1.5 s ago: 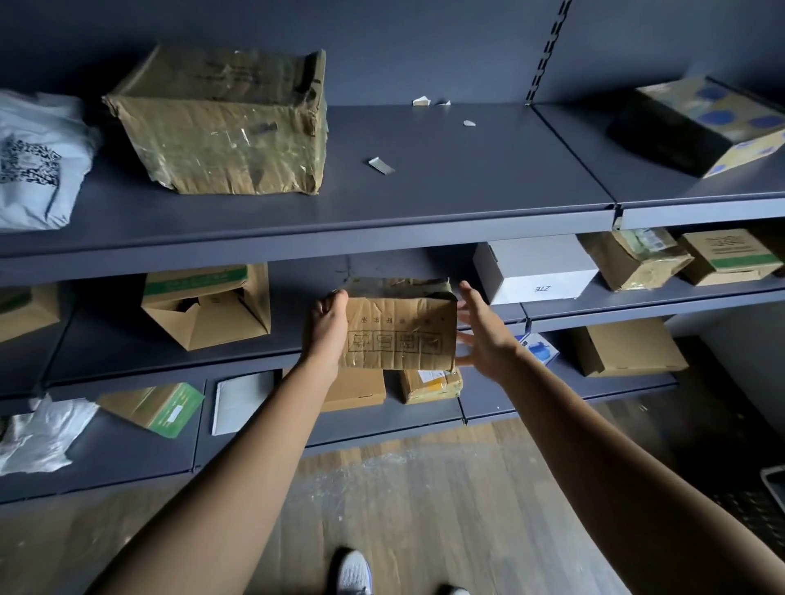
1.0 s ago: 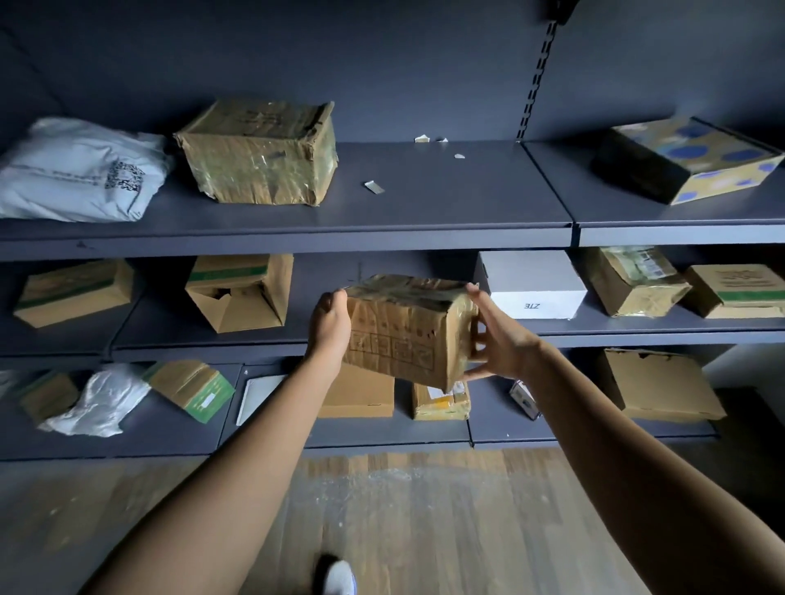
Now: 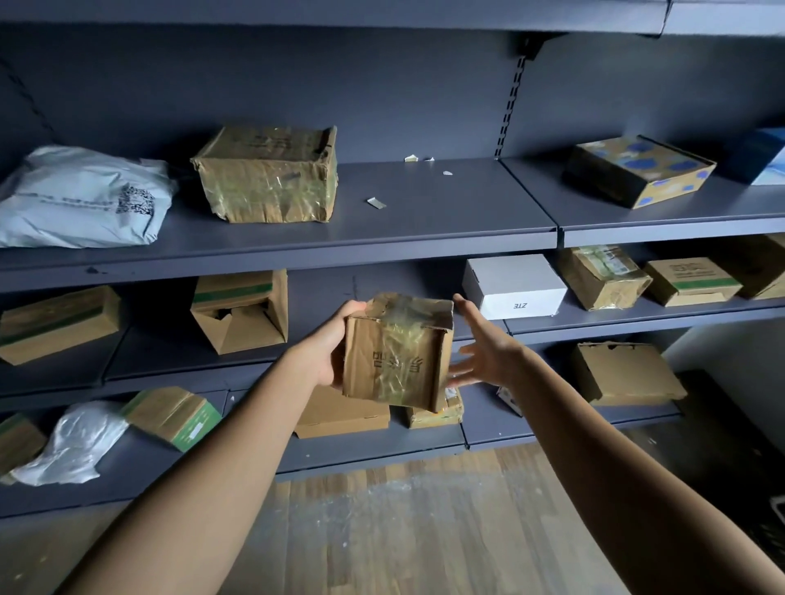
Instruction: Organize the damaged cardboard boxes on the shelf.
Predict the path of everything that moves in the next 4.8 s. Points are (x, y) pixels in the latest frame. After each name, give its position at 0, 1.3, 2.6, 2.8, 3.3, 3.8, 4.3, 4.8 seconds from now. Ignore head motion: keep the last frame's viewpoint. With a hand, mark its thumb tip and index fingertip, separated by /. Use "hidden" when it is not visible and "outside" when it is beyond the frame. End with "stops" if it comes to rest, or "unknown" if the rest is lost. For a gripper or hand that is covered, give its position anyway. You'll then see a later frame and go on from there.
small crumpled taped cardboard box: (397, 351) (411, 351) (398, 319) (400, 318) (406, 325) (401, 328) (412, 315) (391, 328)
left hand: (376, 306)/(379, 344) (369, 309)/(360, 341) (348, 297)/(360, 334) (344, 303)/(357, 342) (356, 322)/(353, 327) (351, 303)/(353, 305) (358, 302)/(359, 289) (350, 332)/(337, 327)
right hand: (452, 295)/(453, 319) (454, 303)/(445, 328) (450, 318)/(443, 308) (454, 307)/(445, 302) (470, 324)/(469, 311) (468, 313)/(454, 336) (461, 310)/(462, 311) (421, 328)/(430, 318)

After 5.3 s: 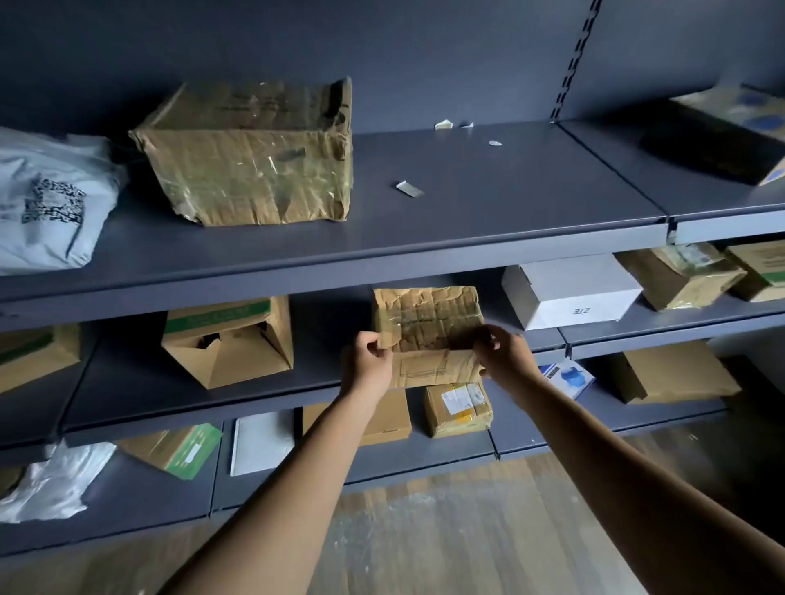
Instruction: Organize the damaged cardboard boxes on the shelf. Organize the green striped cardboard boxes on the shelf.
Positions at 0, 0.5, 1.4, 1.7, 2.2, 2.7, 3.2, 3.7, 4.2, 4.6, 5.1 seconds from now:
small crumpled taped cardboard box: (428, 335) (440, 307) (431, 303) stops
large green-striped box with green lid: (229, 340) (229, 340) (208, 344) (186, 383) (186, 448) (164, 537) (161, 498) (140, 495) (114, 495) (129, 477) (121, 493)
left hand: (386, 349)/(385, 337) (404, 335)/(378, 311) (153, 345)/(156, 327) (138, 372)/(140, 392) (112, 493)/(108, 445) outside/(77, 540) outside/(85, 508) (71, 581)/(101, 541) outside/(69, 514) outside/(34, 474) (34, 535)/(60, 499)
right hand: (481, 342)/(466, 337) (465, 337)/(464, 296) (220, 334)/(252, 320) (232, 368)/(259, 376) (239, 430)/(264, 439) (228, 534)/(233, 527) (201, 546)/(257, 493) (178, 507)/(239, 484) (159, 524)/(249, 456) (125, 547)/(199, 497) (207, 464)/(194, 481)

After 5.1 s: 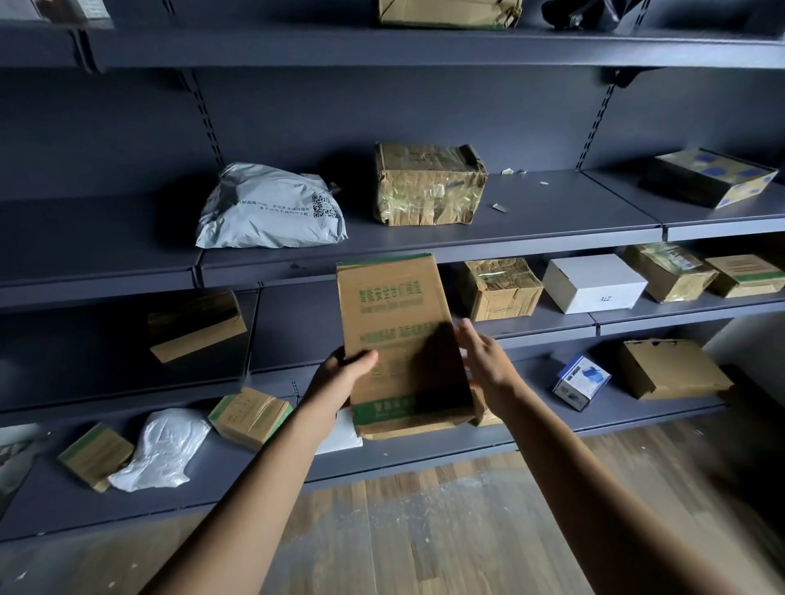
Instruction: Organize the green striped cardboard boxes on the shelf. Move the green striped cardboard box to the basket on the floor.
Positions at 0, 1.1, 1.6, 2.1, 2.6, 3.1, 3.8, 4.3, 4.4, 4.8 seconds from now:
large green-striped box with green lid: (404, 343) (411, 359) (402, 357) (406, 340) (375, 384) (364, 350) (382, 305) stops
left hand: (381, 351)/(374, 345) (360, 380)/(348, 364) (376, 385)/(348, 345) (356, 390)/(350, 353) (331, 379)/(328, 369) (330, 340)/(315, 336) (339, 321)/(343, 317) (242, 339)/(249, 332) (211, 345)/(220, 339) (140, 347)/(134, 339)
right hand: (459, 319)/(438, 339) (455, 356)/(451, 361) (470, 350)/(458, 332) (437, 335)/(434, 342) (398, 350)/(392, 359) (384, 334)/(382, 314) (386, 330)/(379, 314) (278, 345)/(281, 328) (257, 348)/(263, 330) (219, 336)/(240, 314)

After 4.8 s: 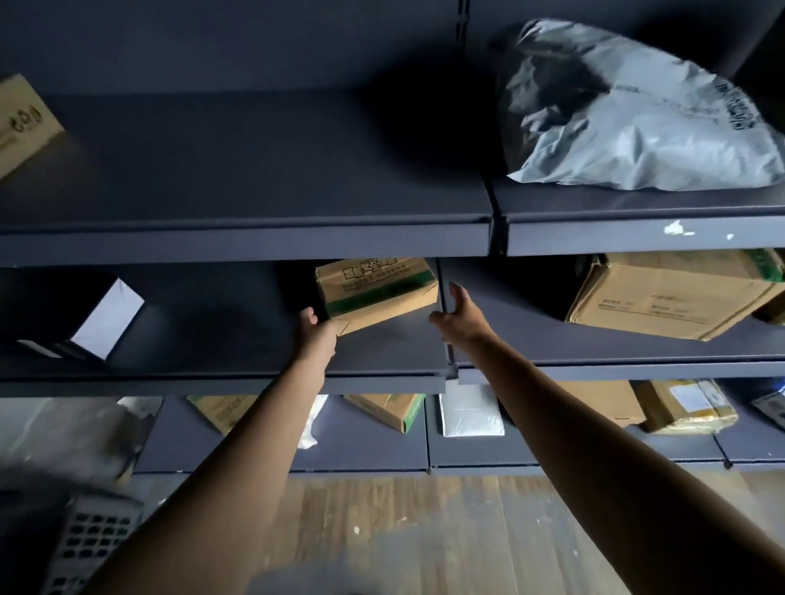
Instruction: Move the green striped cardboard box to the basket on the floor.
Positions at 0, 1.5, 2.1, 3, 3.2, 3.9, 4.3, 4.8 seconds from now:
flat green-striped box with blue-edged sticker: (377, 292) (435, 392) (406, 368) (423, 350) (430, 342) (426, 320) (432, 325) (616, 374)
left hand: (333, 323)/(318, 308) (401, 485)/(405, 437) (420, 463)/(392, 420) (335, 407)/(343, 396) (330, 418)/(347, 386) (407, 439)/(316, 381) (400, 462)/(267, 366) (626, 483)/(484, 369)
right hand: (432, 317)/(449, 284) (532, 457)/(539, 419) (425, 435)/(437, 389) (529, 421)/(532, 387) (518, 412)/(557, 375) (483, 424)/(568, 372) (501, 457)/(603, 388) (720, 508)/outside

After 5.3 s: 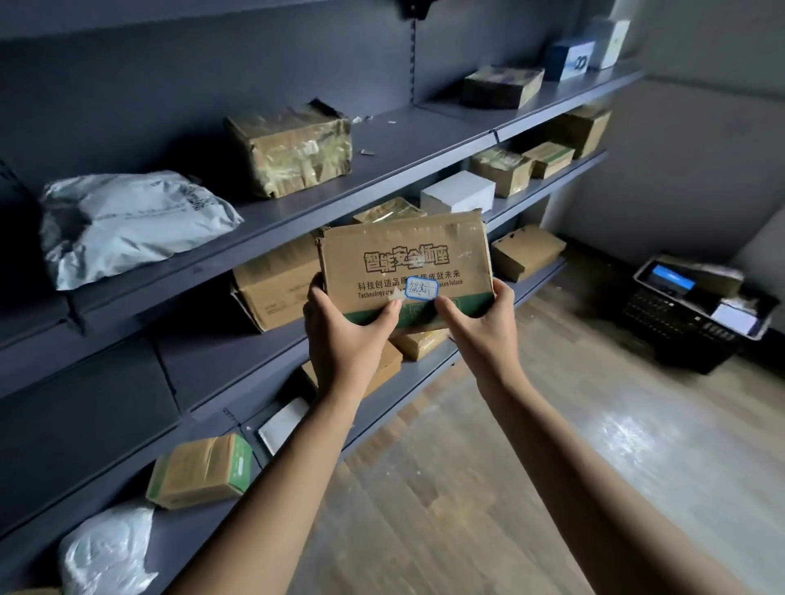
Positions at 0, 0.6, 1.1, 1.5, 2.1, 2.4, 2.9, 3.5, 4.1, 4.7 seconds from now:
flat green-striped box with blue-edged sticker: (407, 271) (639, 208) (726, 159) (762, 169) (769, 193) (750, 223) (716, 273) (696, 290) (688, 287) (673, 290)
left hand: (398, 297)/(335, 287) (629, 225)/(569, 218) (713, 172)/(670, 170) (746, 178)/(716, 169) (761, 195)/(726, 185) (744, 223)/(718, 218) (699, 270)/(690, 265) (680, 287)/(674, 278) (668, 281)/(667, 274) (655, 285)/(649, 282)
right hand: (436, 296)/(476, 278) (653, 234)/(685, 228) (735, 181)/(761, 188) (769, 186)/outside (778, 202)/outside (761, 232)/(774, 244) (725, 279)/(733, 291) (703, 297)/(713, 308) (695, 294)/(704, 304) (685, 296)/(691, 304)

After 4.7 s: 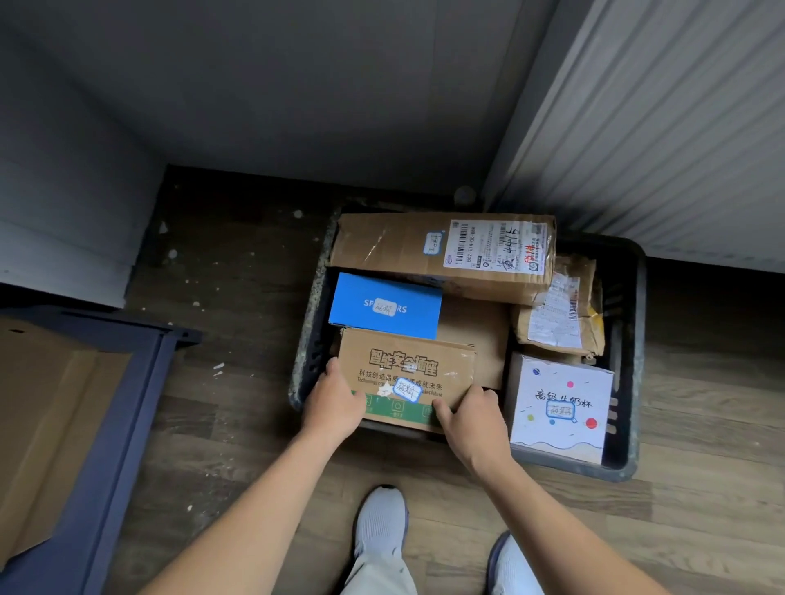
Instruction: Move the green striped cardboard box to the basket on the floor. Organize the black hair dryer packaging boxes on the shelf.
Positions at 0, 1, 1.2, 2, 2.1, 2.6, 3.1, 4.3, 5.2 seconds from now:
flat green-striped box with blue-edged sticker: (404, 380) (369, 388) (369, 388) hidden hidden hidden hidden hidden hidden
left hand: (356, 391)/(343, 367) (339, 379)/(334, 339) (216, 387)/(212, 326) unknown
right hand: (437, 395)/(462, 397) (382, 363)/(404, 335) (306, 359)/(333, 311) unknown

